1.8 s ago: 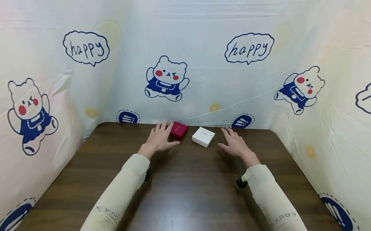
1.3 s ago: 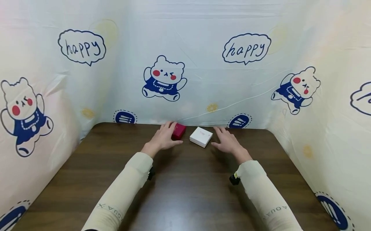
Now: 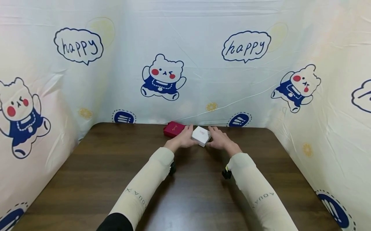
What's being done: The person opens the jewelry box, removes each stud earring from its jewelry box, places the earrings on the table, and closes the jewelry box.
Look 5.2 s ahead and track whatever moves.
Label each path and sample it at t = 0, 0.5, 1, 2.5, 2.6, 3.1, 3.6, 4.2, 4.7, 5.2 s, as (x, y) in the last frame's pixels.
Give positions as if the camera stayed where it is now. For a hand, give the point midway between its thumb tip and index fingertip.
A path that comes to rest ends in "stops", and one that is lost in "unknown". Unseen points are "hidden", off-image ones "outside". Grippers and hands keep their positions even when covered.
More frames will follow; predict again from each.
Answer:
white jewelry box lid: (201, 135) (201, 135) (200, 135) (197, 136) (196, 136) (192, 138) (189, 142) (186, 150) (185, 155) (186, 157)
white jewelry box base with black insert: (201, 139) (201, 139) (200, 140) (196, 141) (196, 141) (191, 143) (188, 147) (186, 156) (185, 160) (186, 161)
left hand: (191, 133) (192, 136) (191, 140) (187, 138) (186, 139) (181, 141) (177, 146) (174, 156) stops
right hand: (202, 135) (202, 135) (202, 141) (198, 139) (197, 139) (193, 141) (190, 145) (187, 152) (186, 155) (185, 155)

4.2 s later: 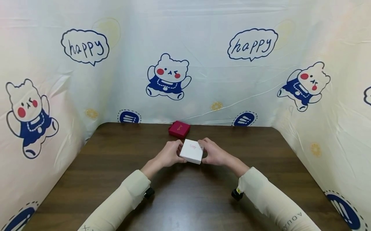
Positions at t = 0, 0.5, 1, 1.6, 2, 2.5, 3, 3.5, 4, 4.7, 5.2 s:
right hand: (193, 152) (191, 154) (191, 155) (185, 154) (183, 159) stops

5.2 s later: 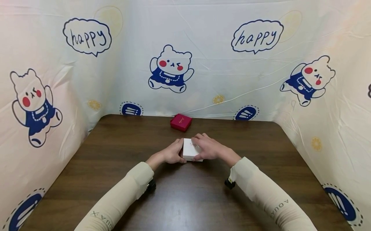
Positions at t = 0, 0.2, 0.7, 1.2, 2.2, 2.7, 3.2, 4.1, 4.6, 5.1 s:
white jewelry box lid: (191, 148) (191, 148) (191, 147) (192, 147) (195, 146) (197, 147) (201, 146) (205, 145) (209, 144) (214, 142)
right hand: (186, 150) (186, 150) (186, 150) (186, 149) (189, 149) (191, 149) (196, 149) (201, 147) (205, 146) (210, 144)

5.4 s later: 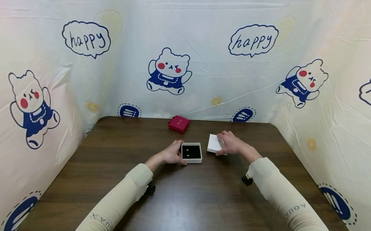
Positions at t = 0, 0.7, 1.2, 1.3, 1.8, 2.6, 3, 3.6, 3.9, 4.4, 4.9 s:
white jewelry box lid: (215, 144) (223, 144) (226, 144) (227, 145) stops
right hand: (211, 145) (219, 146) (222, 146) (222, 145) (223, 146) (223, 144) (220, 143) (208, 144) (202, 146) (194, 147) (187, 148)

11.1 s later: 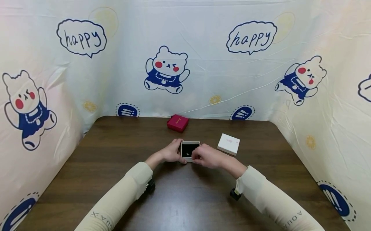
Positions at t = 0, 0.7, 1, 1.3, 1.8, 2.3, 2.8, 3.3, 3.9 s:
right hand: (188, 163) (188, 171) (189, 175) (189, 175) (188, 168) (188, 161) (185, 156) stops

